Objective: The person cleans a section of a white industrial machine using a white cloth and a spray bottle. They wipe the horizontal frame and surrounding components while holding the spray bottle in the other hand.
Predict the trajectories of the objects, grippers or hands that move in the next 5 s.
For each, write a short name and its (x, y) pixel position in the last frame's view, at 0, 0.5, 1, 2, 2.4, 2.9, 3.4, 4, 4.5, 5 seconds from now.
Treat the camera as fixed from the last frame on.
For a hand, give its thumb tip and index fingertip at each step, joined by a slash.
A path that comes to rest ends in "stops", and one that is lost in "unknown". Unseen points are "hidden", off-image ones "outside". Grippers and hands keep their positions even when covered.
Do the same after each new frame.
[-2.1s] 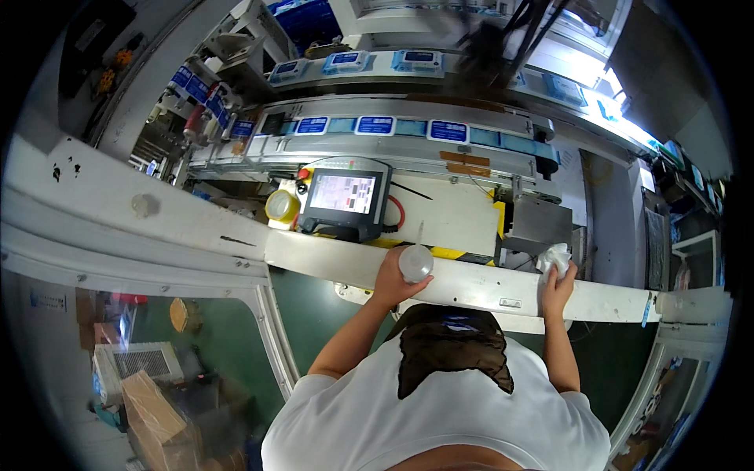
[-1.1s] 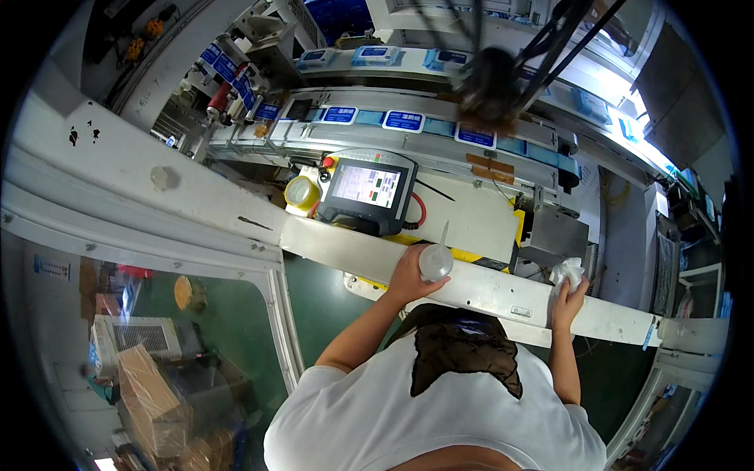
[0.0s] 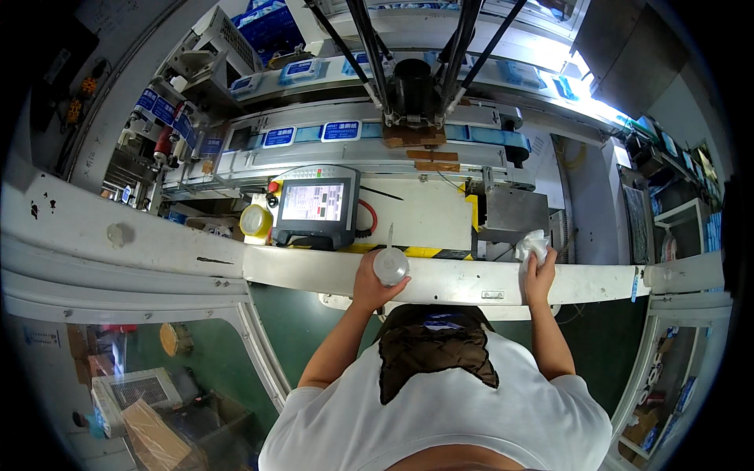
white cloth: (533, 247) (532, 247) (533, 246) (534, 246) (535, 247) (532, 248) (541, 198) (499, 139) (500, 142) (518, 149)
wash bottle with bent spout and red label: (390, 266) (390, 267) (392, 267) (394, 266) (383, 258) (408, 240) (413, 261) (401, 280) (410, 282) (383, 286)
left hand: (407, 279)/(385, 252) (407, 280)/(385, 252) (407, 279)/(387, 253) (409, 278)/(386, 250) (402, 273)/(376, 247) (424, 261)/(402, 237) (429, 276)/(406, 251) (420, 287)/(396, 266) (430, 287)/(410, 264) (404, 291)/(391, 271)
right hand: (535, 253)/(545, 245) (535, 253)/(545, 245) (535, 254)/(545, 245) (537, 253)/(545, 245) (538, 255)/(546, 247) (535, 256)/(544, 247) (545, 202)/(553, 192) (510, 144)/(508, 131) (506, 147)/(504, 144) (524, 155)/(526, 149)

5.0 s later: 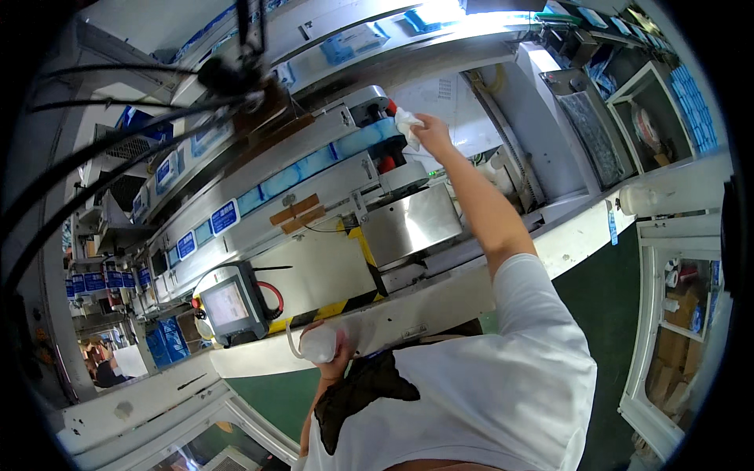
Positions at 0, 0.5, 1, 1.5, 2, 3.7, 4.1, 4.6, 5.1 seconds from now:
white cloth: (406, 124) (448, 121) (486, 177) (554, 221) (547, 219) (553, 220) (542, 230) (417, 265) (385, 305)
wash bottle with bent spout and red label: (320, 344) (317, 341) (319, 336) (323, 339) (325, 339) (306, 348) (305, 348) (308, 356) (308, 356)
left hand: (343, 338)/(322, 327) (337, 337)/(315, 326) (343, 329)/(317, 316) (348, 323)/(313, 318) (351, 325)/(314, 316) (334, 334)/(298, 327) (335, 335)/(293, 324) (357, 364)/(344, 364) (377, 313)/(366, 297)
right hand: (416, 127)/(417, 117) (452, 127)/(442, 119) (493, 177)/(481, 161) (555, 225)/(558, 213) (551, 225)/(561, 219) (556, 228)/(560, 219) (543, 235)/(547, 218) (431, 281)/(433, 275) (398, 323)/(404, 302)

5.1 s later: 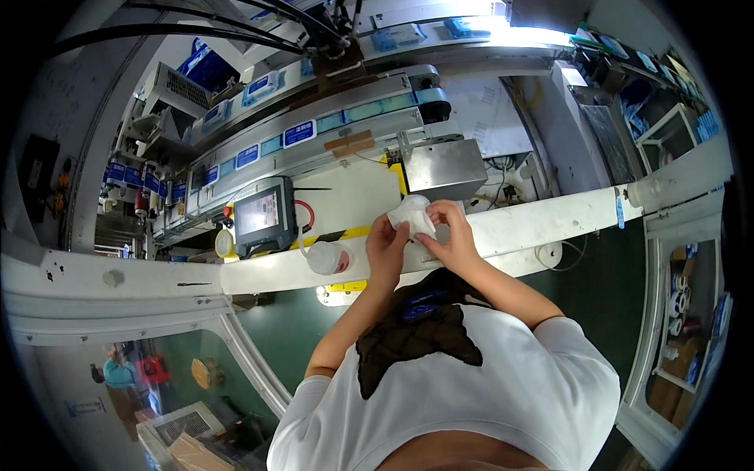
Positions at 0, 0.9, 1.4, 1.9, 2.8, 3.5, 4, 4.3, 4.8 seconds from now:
white cloth: (412, 217) (463, 233) (490, 215) (492, 213) (492, 217) (487, 217) stops
left hand: (404, 225)/(397, 211) (434, 240)/(427, 233) (466, 228)/(451, 210) (475, 225)/(470, 209) (476, 222)/(469, 214) (478, 238)/(472, 223) (451, 228)/(448, 220) (472, 238)/(471, 213) (463, 222)/(460, 208)
right hand: (422, 236)/(431, 211) (495, 225)/(490, 218) (507, 220)/(509, 212) (506, 245)/(518, 221) (499, 216)/(502, 203) (500, 236)/(495, 224) (507, 236)/(506, 228) (505, 237)/(501, 226) (508, 221)/(497, 212)

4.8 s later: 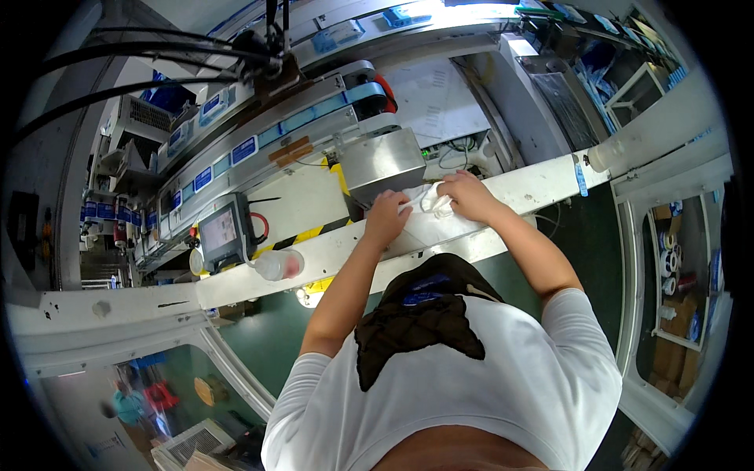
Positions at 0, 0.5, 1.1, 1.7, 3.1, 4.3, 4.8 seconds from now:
white cloth: (429, 207) (425, 188) (412, 199) (405, 218) (597, 261) (416, 182) (429, 153)
clear squeeze bottle with straight nozzle: (606, 155) (606, 155) (606, 155) (606, 155) (603, 155) (323, 194) (304, 135)
left hand: (409, 212)/(404, 198) (429, 216)/(422, 205) (393, 209)/(392, 199) (393, 221)/(381, 204) (597, 178)/(590, 141) (345, 201)/(327, 198) (320, 147)/(298, 143)
right hand: (455, 205)/(442, 197) (435, 205)/(434, 196) (423, 209)/(424, 182) (416, 227)/(411, 216) (597, 263)/(601, 257) (419, 185)/(421, 177) (433, 157)/(435, 150)

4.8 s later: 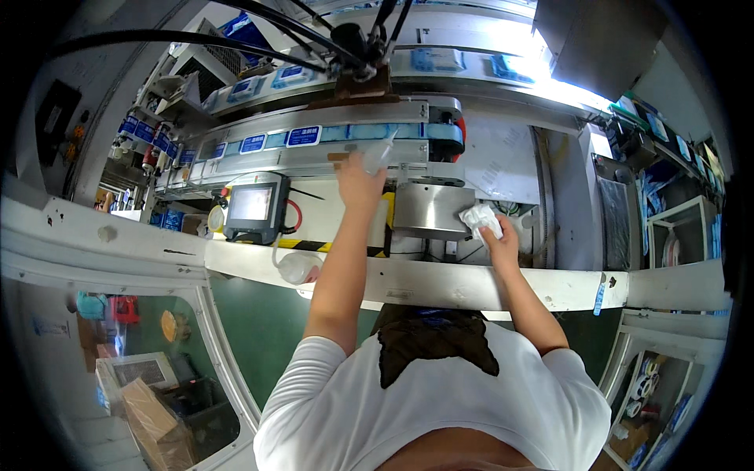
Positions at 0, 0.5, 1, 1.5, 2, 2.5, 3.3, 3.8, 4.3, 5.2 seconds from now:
white cloth: (481, 220) (474, 137) (468, 149) (427, 134) (456, 135) (456, 169) (422, 131) (436, 135) (389, 131) (388, 130)
clear squeeze bottle with straight nozzle: (375, 158) (420, 137) (416, 157) (395, 219) (400, 214) (441, 171) (393, 213) (356, 267) (349, 274) (348, 272)
left hand: (382, 170)/(363, 157) (402, 159)/(388, 139) (384, 200)/(371, 192) (377, 268)/(361, 254) (392, 263)/(369, 244) (412, 226)/(396, 200) (390, 259)/(359, 245) (364, 295)/(331, 295) (359, 292)/(327, 297) (367, 289)/(329, 292)
right hand: (483, 226)/(487, 219) (477, 144)/(482, 135) (472, 149)/(470, 140) (443, 135)/(436, 130) (458, 144)/(453, 136) (463, 169)/(457, 166) (431, 134)/(427, 126) (449, 139)/(444, 132) (406, 133)/(398, 125) (400, 134)/(393, 129)

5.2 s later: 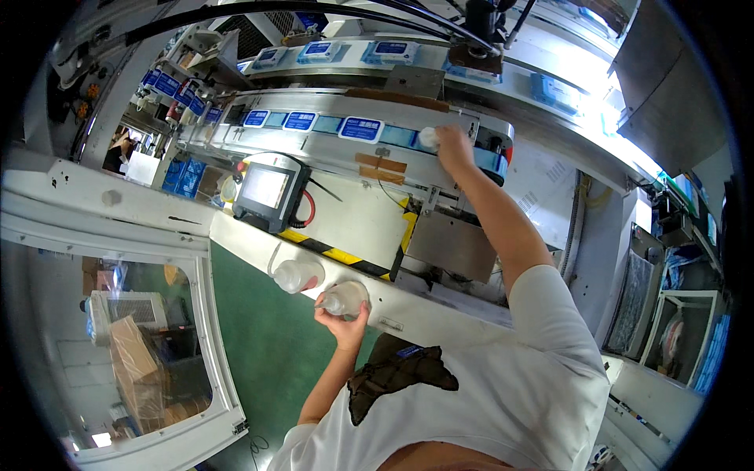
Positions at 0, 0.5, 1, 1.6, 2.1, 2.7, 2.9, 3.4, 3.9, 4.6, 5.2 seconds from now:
white cloth: (429, 139) (429, 144) (434, 139) (445, 155) (430, 139) (415, 150) (415, 150) (467, 148) (486, 152) (455, 151) (437, 130)
clear squeeze bottle with straight nozzle: (344, 299) (344, 298) (347, 301) (344, 302) (334, 299) (334, 296) (340, 297) (386, 250) (416, 179) (358, 259) (348, 293)
left hand: (364, 303)/(325, 298) (365, 302)/(326, 297) (368, 303)/(328, 298) (365, 304)/(327, 302) (356, 301)/(315, 297) (353, 301)/(315, 292) (359, 305)/(321, 290) (395, 271)/(373, 247) (423, 187)/(414, 162) (361, 274)/(355, 255) (366, 302)/(332, 286)
right hand: (441, 146)/(435, 139) (445, 145)/(439, 134) (443, 145)/(439, 136) (452, 159)/(449, 151) (440, 149)/(438, 144) (436, 150)/(432, 144) (429, 155)/(422, 149) (466, 151)/(463, 141) (494, 158)/(495, 147) (468, 154)/(464, 150) (447, 142)/(443, 132)

